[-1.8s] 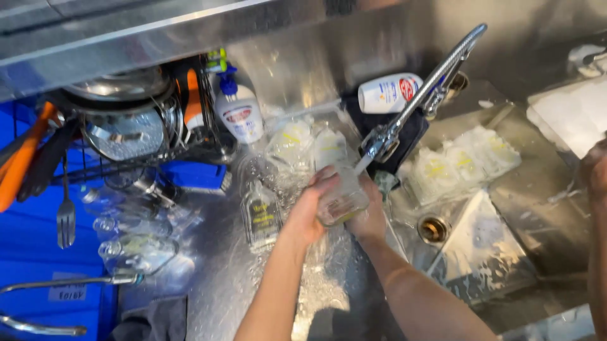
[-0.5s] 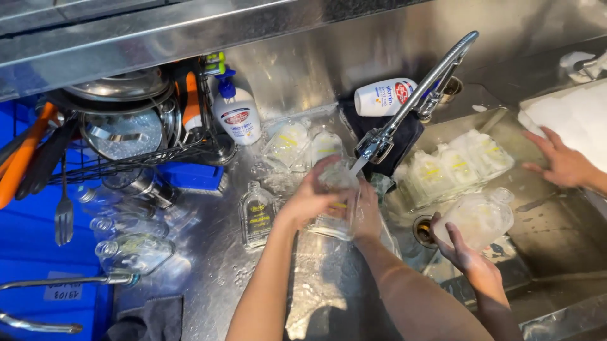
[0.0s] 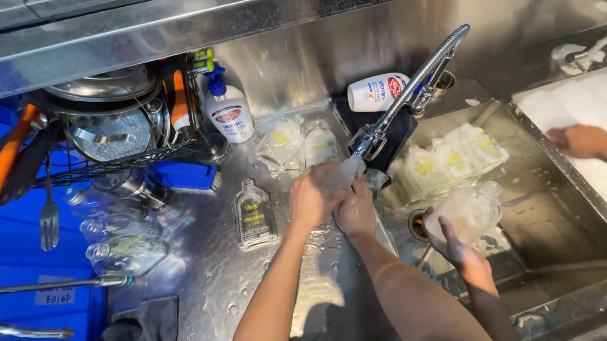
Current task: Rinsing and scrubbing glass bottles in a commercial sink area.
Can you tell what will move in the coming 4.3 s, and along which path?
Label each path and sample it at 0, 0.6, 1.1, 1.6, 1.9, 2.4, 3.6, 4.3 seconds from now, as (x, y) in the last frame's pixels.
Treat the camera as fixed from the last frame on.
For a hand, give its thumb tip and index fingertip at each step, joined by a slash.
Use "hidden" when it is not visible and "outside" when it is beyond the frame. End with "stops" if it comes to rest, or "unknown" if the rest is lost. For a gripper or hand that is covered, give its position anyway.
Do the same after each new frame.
clear flat glass bottle with yellow print: (340, 177) (338, 179) (339, 177) (331, 180) (333, 199) (313, 196) (323, 189) (327, 195)
left hand: (346, 195)/(335, 166) (343, 197)/(336, 165) (351, 194)/(342, 160) (331, 163)/(305, 145) (332, 172)/(326, 162) (296, 187)/(304, 182) (249, 213)/(274, 224) (269, 204)/(246, 196)
right hand: (341, 196)/(343, 184) (338, 200)/(340, 193) (342, 212)/(342, 193) (340, 204)/(349, 178) (336, 200)/(348, 180) (339, 199)/(341, 190) (335, 162)/(324, 172) (328, 188)/(339, 170)

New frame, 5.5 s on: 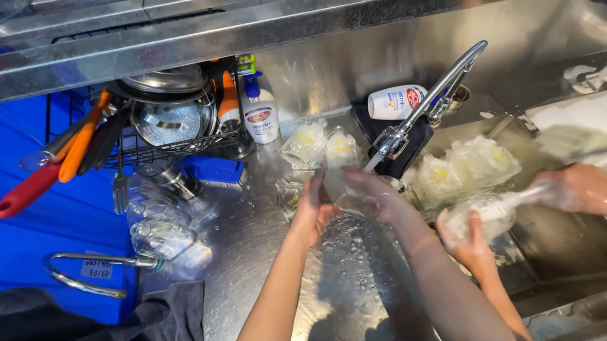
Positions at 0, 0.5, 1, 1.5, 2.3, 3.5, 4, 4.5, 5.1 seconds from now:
clear flat glass bottle with yellow print: (347, 189) (342, 179) (347, 178) (323, 192) (370, 180) (359, 185) (360, 181) (357, 189) (367, 208)
clear flat glass bottle with yellow print: (291, 196) (291, 196) (291, 196) (293, 185) (353, 176) (344, 179) (345, 178) (347, 184) (358, 202)
left hand: (323, 174)/(324, 176) (336, 175)/(344, 180) (341, 168)/(348, 178) (308, 179)/(281, 176) (383, 202)/(374, 164) (362, 201)/(356, 169) (364, 198)/(357, 167) (370, 194)/(341, 164) (374, 217)/(366, 174)
right hand: (348, 164)/(348, 168) (355, 194)/(353, 197) (354, 189)/(352, 193) (322, 170)/(319, 173) (393, 192)/(390, 181) (374, 207)/(371, 180) (373, 205)/(369, 182) (387, 204)/(385, 177) (390, 201)/(385, 179)

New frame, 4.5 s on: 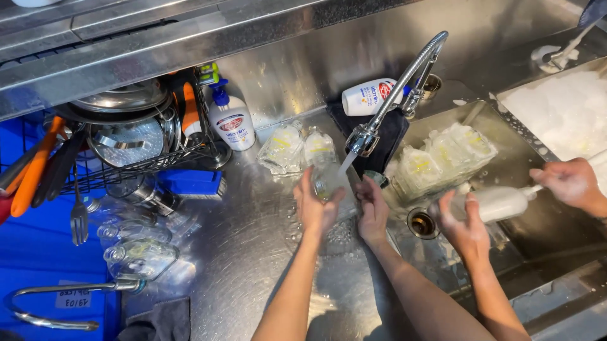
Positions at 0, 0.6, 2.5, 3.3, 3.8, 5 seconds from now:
clear flat glass bottle with yellow print: (337, 192) (347, 212) (319, 182) (308, 191) (295, 248) (160, 288)
clear flat glass bottle with yellow print: (324, 189) (336, 207) (293, 172) (284, 187) (274, 250) (148, 268)
left hand: (349, 197)/(318, 169) (352, 221)/(342, 178) (286, 166)/(312, 165) (279, 191)/(303, 185) (262, 241)/(277, 236) (276, 280)/(249, 257)
right hand: (368, 205)/(364, 178) (371, 201)/(364, 179) (446, 211)/(441, 213) (335, 212)/(339, 191) (340, 210)/(341, 191) (269, 143)/(308, 126)

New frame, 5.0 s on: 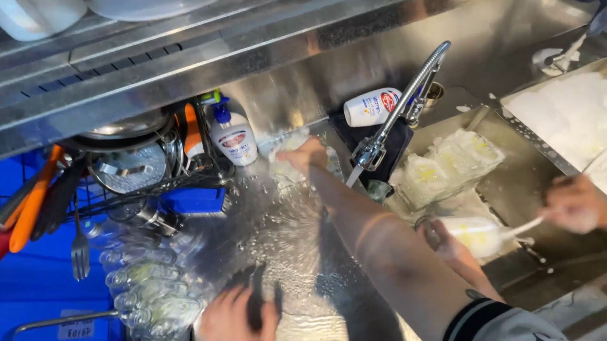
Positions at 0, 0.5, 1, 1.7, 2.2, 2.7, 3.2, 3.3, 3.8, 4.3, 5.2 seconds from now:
soapy flat glass bottle with yellow print: (289, 152) (333, 208) (344, 199) (331, 210) (335, 197) (342, 167) (339, 175) (340, 185) (345, 189) (346, 201) (340, 203)
soapy flat glass bottle with yellow print: hidden (290, 164) (290, 164) (290, 164) (290, 164) (298, 192) (295, 204) (295, 206) (293, 218) (295, 180) (295, 180)
left hand: (287, 299)/(259, 276) (381, 296)/(364, 261) (379, 296)/(373, 273) (379, 298)/(373, 272) (307, 199)/(302, 175) (325, 227)/(317, 209) (369, 272)/(369, 256) (362, 268)/(363, 246) (313, 242)/(283, 223) (339, 242)/(305, 218) (369, 282)/(328, 231)
right hand: (275, 156)/(313, 137) (329, 210)/(337, 188) (346, 202)/(349, 179) (329, 182)/(323, 187) (334, 178)/(330, 182) (349, 172)/(330, 181) (346, 166)/(325, 181) (344, 170)/(335, 170) (338, 201)/(357, 173) (340, 205)/(347, 186) (345, 199)/(348, 183)

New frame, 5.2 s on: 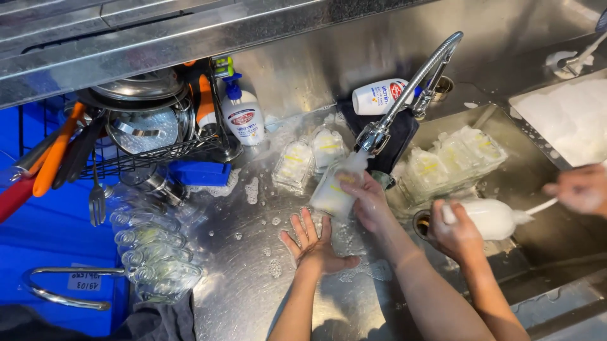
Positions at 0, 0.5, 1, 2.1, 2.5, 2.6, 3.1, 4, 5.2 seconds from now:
soapy flat glass bottle with yellow print: (338, 187) (316, 191) (315, 165) (315, 133) (286, 155) (286, 155) (292, 153) stops
soapy flat glass bottle with yellow print: (328, 149) (328, 149) (328, 149) (328, 149) (336, 142) (334, 138) (341, 162) (344, 190) (375, 131)
left hand: (359, 264)/(324, 214) (358, 263)/(323, 210) (327, 167)/(305, 156) (327, 146)/(310, 116) (290, 153)/(268, 151) (288, 156)/(269, 156) (304, 177)/(296, 151) (352, 251)/(305, 199) (355, 240)/(306, 192)
right hand: (342, 184)/(347, 169) (329, 168)/(320, 173) (334, 188)/(332, 184) (324, 197)/(326, 204) (320, 164)/(334, 155) (316, 159)/(343, 140) (319, 174)/(342, 173) (340, 186)/(354, 166) (361, 171)/(326, 154)

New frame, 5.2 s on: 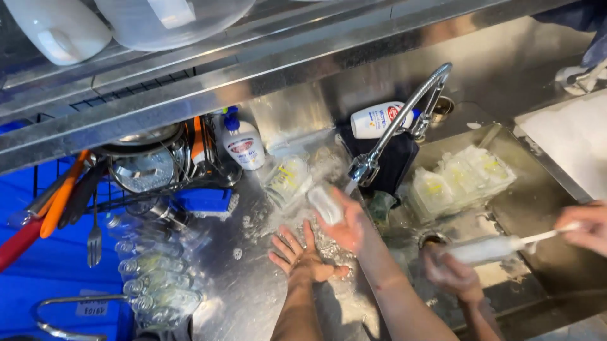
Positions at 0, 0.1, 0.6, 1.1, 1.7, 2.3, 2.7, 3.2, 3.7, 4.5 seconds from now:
soapy flat glass bottle with yellow print: (325, 205) (324, 215) (326, 188) (314, 200) (331, 216) (329, 222) (331, 217) (323, 221) (321, 202) (324, 183)
left hand: (348, 273)/(302, 222) (349, 274)/(302, 223) (335, 274)/(302, 219) (337, 275)/(301, 222) (348, 279)/(302, 222) (352, 276)/(303, 223) (351, 275)/(303, 223) (346, 278)/(301, 227) (347, 272)/(304, 222) (341, 273)/(304, 225)
right hand: (348, 209)/(317, 189) (333, 198)/(314, 191) (338, 200)/(317, 203) (332, 191)/(316, 194) (331, 216)/(348, 196) (334, 212)/(344, 195) (338, 202)/(332, 204) (332, 196)/(318, 197) (329, 190)/(321, 195) (341, 189)/(322, 192)

